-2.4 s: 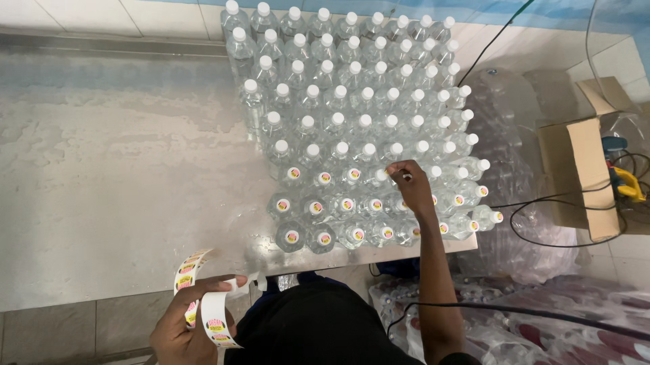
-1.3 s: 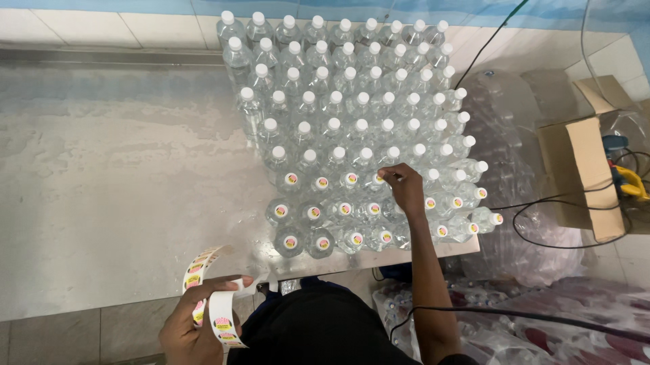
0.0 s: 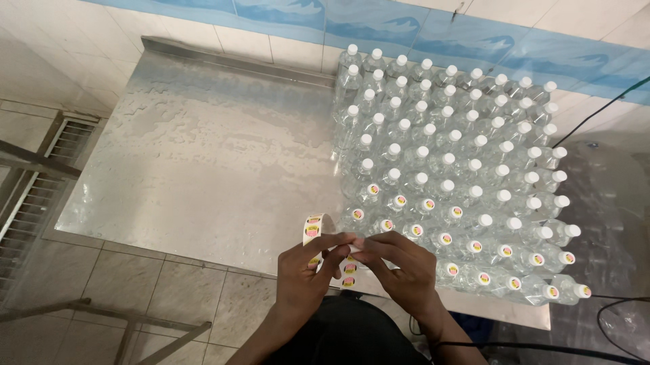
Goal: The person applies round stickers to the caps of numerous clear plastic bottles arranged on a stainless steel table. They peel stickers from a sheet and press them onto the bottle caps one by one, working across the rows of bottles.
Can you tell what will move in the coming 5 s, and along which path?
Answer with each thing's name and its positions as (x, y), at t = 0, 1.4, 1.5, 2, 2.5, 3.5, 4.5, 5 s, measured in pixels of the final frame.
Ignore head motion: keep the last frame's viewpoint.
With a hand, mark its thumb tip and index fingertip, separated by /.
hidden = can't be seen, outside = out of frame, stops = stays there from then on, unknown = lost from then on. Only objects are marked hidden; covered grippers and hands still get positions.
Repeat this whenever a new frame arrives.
strip of round stickers: (330, 248) (343, 248) (344, 248) (330, 243) (326, 243) (353, 248) (329, 236) (323, 232)
left hand: (346, 246)/(353, 238) (329, 233)/(341, 233) (329, 233)/(341, 234) (345, 252)/(352, 247) (350, 255)/(350, 247) (343, 237)/(352, 230) (353, 252)/(360, 240) (352, 243)/(351, 240)
right hand: (357, 252)/(358, 246) (373, 264)/(388, 250) (357, 267)/(379, 254) (363, 253)/(386, 239) (362, 253)/(383, 241) (373, 266)/(415, 236) (371, 250)/(420, 228) (374, 258)/(421, 229)

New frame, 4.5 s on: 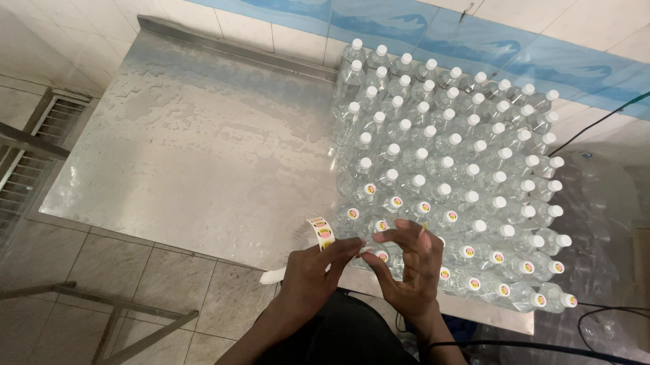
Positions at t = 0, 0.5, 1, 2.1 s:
right hand: (369, 254)/(422, 236) (372, 263)/(423, 238) (366, 259)/(400, 261) (367, 253)/(399, 257)

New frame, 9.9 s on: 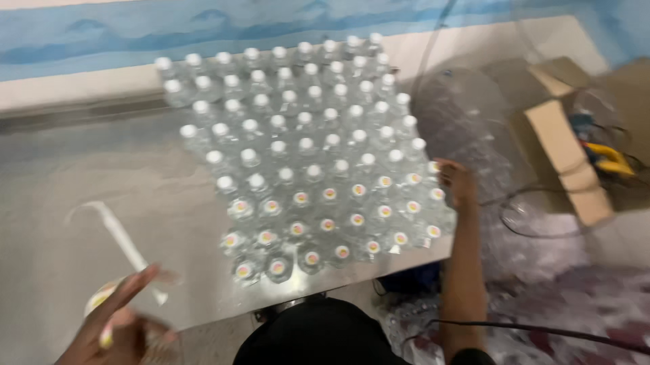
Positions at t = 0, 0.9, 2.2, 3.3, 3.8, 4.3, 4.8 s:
strip of round stickers: hidden (94, 331) (28, 349) outside outside outside outside
round pink and yellow sticker: (435, 166) (408, 179) stops
right hand: (436, 164)/(433, 158) (82, 297)/(89, 287) outside outside outside outside outside

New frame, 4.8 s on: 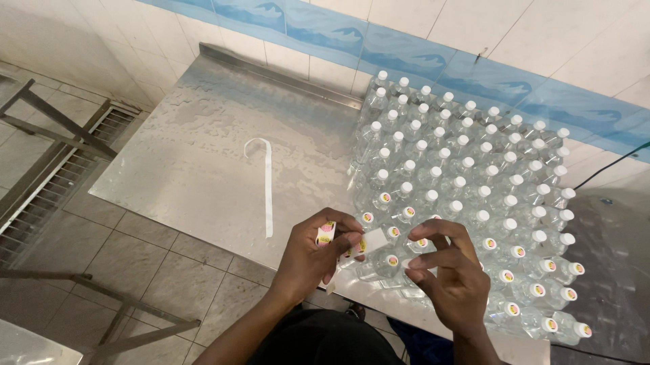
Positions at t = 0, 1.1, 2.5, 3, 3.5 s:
strip of round stickers: (350, 243) (352, 230) (392, 212) (399, 219) (398, 234)
left hand: (358, 235)/(360, 234) (378, 235)/(389, 229) (415, 230)/(416, 229) (410, 236)/(418, 232) (407, 228)/(409, 228)
right hand: (409, 268)/(411, 266) (394, 245)/(406, 241) (425, 238)/(486, 229) (427, 239)/(487, 219) (433, 248)/(493, 236)

